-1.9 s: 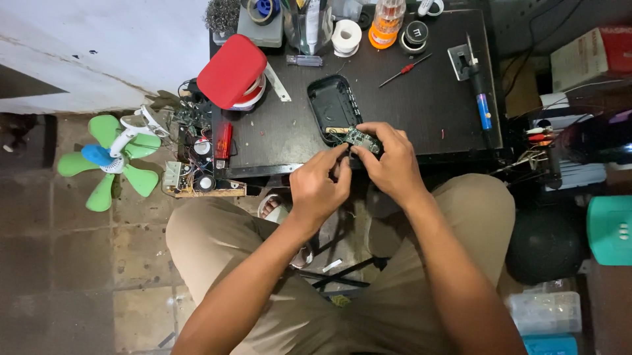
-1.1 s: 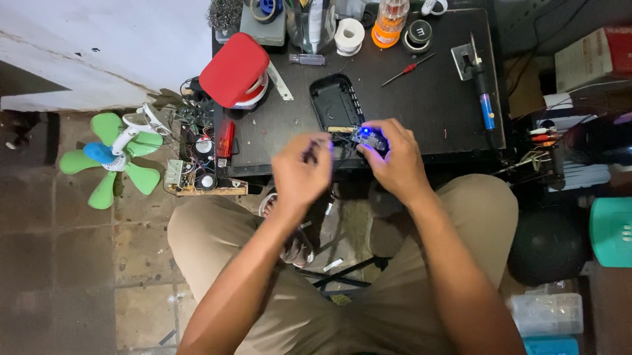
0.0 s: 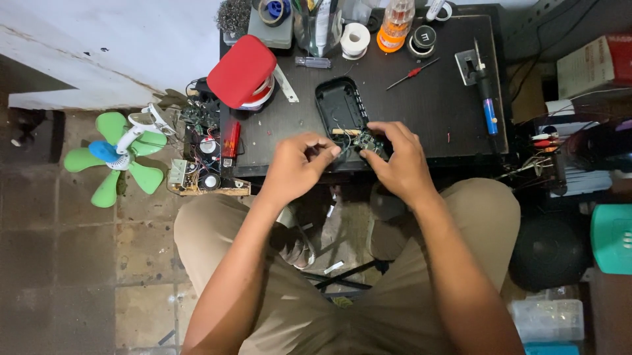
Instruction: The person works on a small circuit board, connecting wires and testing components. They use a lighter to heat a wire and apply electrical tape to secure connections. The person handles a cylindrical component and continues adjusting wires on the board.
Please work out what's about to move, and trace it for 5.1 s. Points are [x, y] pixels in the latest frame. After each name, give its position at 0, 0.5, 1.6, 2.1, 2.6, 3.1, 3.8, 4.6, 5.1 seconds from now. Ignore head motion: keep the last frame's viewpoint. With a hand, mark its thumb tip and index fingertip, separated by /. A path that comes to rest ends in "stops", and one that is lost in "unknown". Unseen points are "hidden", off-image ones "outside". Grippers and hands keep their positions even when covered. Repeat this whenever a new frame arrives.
left hand: [336, 148]/[336, 149] [325, 133]/[329, 136] [341, 134]/[337, 128] [332, 128]/[330, 125] [336, 131]/[334, 126] [340, 133]/[338, 127] [339, 126]/[339, 118] [335, 130]/[340, 124] [329, 129]/[332, 123]
right hand: [366, 151]/[369, 126] [359, 149]/[367, 128] [350, 130]/[351, 124] [369, 118]/[362, 113] [364, 114]/[361, 108] [350, 129]/[348, 122] [351, 129]/[350, 124] [346, 135]/[348, 126] [354, 123]/[359, 121]

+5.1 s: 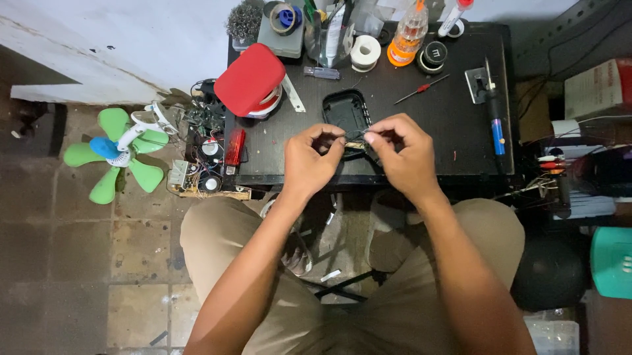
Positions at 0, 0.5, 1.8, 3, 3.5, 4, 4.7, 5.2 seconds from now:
black cable with red bands: [275, 177] [275, 177] [275, 177] [275, 177] [275, 177] [275, 177] [265, 168] [267, 106]
left hand: [340, 138]/[343, 132] [339, 137]/[342, 132] [342, 131]/[349, 130] [276, 119]/[286, 120] [367, 137]/[364, 118] [350, 140]/[347, 128] [253, 170]/[251, 164] [268, 105]/[268, 98]
right hand: [366, 133]/[371, 131] [375, 131]/[378, 124] [373, 142]/[378, 138] [395, 121]/[398, 114] [392, 120]/[397, 114] [391, 121]/[397, 115] [389, 120]/[397, 112] [384, 127]/[387, 116]

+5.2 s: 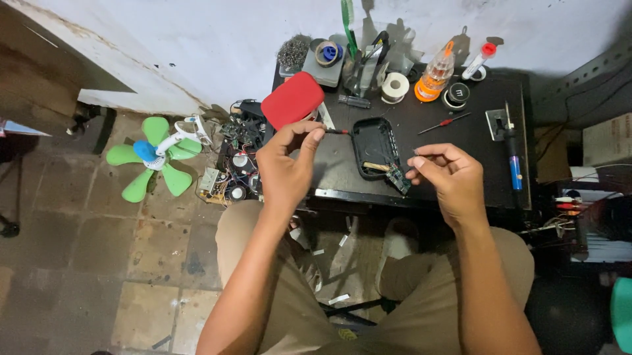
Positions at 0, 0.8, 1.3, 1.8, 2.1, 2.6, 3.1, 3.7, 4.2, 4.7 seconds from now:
small green circuit board with wires: [398, 178] [400, 182] [401, 181] [402, 183] [403, 182] [402, 184] [403, 185] [410, 181] [416, 180] [427, 185]
black cable with red bands: [336, 131] [350, 139] [346, 138] [324, 148] [319, 158] [316, 162] stops
left hand: [319, 130]/[320, 124] [350, 135]/[335, 114] [333, 136]/[322, 109] [312, 137]/[289, 118] [307, 162]/[291, 143] [303, 157]/[292, 143] [364, 172]/[368, 161] [429, 158]/[429, 142] [420, 148]/[420, 143] [428, 150]/[425, 144]
right hand: [416, 160]/[419, 151] [405, 167]/[407, 154] [404, 165]/[407, 153] [414, 160]/[413, 151] [416, 158]/[415, 150] [419, 155]/[418, 148] [420, 150]/[419, 142] [421, 143]/[421, 138] [428, 143]/[423, 141] [467, 139]/[464, 134]

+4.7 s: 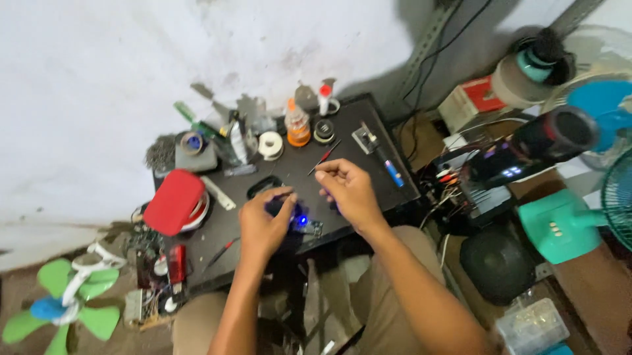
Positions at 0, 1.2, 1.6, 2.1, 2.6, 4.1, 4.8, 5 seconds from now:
small green circuit board with wires: [307, 226] hidden hidden [305, 226] [305, 226] [305, 226] [303, 236] [303, 239]
red lighter: [177, 266] [177, 266] [177, 266] [177, 266] [177, 266] [177, 266] [177, 266] [175, 287]
black power plug: hidden outside outside [462, 80] hidden hidden hidden hidden
left hand: [293, 197]/[290, 192] outside outside [342, 16]/[350, 11] [218, 150]/[225, 139] [279, 220]/[262, 199] [268, 213]/[274, 208] [280, 213]/[279, 208]
right hand: [318, 175]/[317, 170] outside outside/[467, 18] [459, 97]/[470, 90] [495, 47]/[495, 38] [292, 209]/[294, 198] [197, 235]/[195, 230] [146, 294]/[146, 294]

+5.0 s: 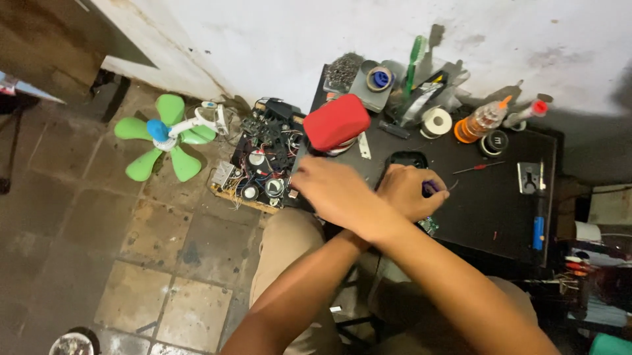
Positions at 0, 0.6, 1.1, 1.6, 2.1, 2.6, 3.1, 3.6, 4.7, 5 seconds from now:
red lighter: [295, 189] [388, 175] [475, 162] [463, 185] [471, 197] [454, 213] [462, 196] [446, 205] [466, 204] [453, 206]
left hand: [443, 195]/[442, 190] [450, 194]/[454, 185] [450, 197]/[444, 193] [453, 199]/[452, 196] [448, 192]/[449, 192] [451, 194]/[450, 194] [453, 193]/[451, 194] [455, 194]/[453, 195] [449, 195]/[446, 194] [450, 195]/[447, 195]
right hand: [304, 188]/[302, 187] [302, 175]/[301, 177] [467, 164]/[467, 154] [454, 184]/[454, 178] [470, 188]/[465, 189] [484, 185]/[460, 208] [475, 189]/[473, 191] [472, 188]/[452, 205] [469, 195]/[475, 182] [467, 197]/[468, 188]

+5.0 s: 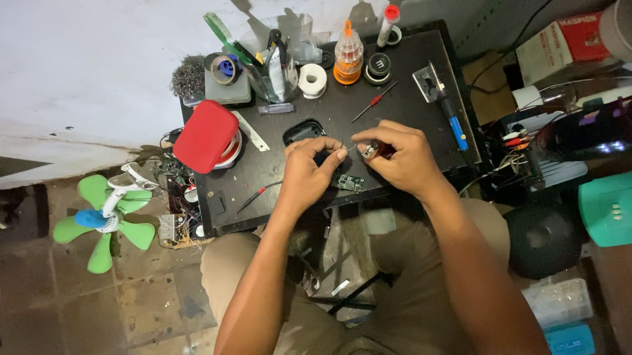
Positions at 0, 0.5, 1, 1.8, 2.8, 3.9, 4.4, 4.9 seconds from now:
red lighter: [374, 150] [386, 138] [402, 157] hidden [364, 149] [373, 136] [396, 140] [365, 148]
left hand: [345, 152]/[344, 153] [339, 153]/[338, 153] [342, 155]/[340, 153] [344, 160]/[346, 161] [348, 159]/[347, 156] [345, 166]/[348, 164] stops
right hand: [359, 146]/[354, 138] [377, 136]/[373, 131] [402, 169]/[405, 168] [360, 116]/[362, 137] [358, 133]/[357, 158] [361, 147]/[353, 138] [381, 148]/[377, 142] [356, 129]/[360, 153]

